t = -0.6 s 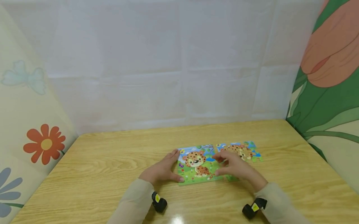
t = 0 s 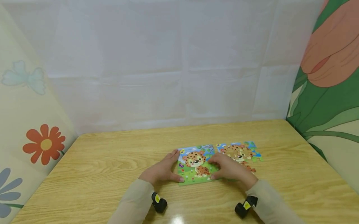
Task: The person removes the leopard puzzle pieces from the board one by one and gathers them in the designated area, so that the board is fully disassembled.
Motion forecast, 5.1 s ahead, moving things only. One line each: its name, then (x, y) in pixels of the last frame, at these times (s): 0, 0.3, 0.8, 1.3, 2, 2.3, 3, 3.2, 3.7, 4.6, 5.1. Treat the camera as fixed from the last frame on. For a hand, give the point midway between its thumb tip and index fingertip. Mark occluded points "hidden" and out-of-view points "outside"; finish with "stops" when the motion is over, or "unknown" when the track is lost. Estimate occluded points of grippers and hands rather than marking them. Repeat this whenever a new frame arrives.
green corner puzzle piece: (213, 170) (213, 170) (212, 170) (212, 170) (214, 170) (215, 167) (227, 162) (231, 160) (243, 159) (262, 166) (262, 168)
right hand: (197, 168) (197, 168) (198, 168) (199, 167) (199, 160) (202, 157) (215, 154) (219, 153) (228, 153) (247, 158) (249, 161)

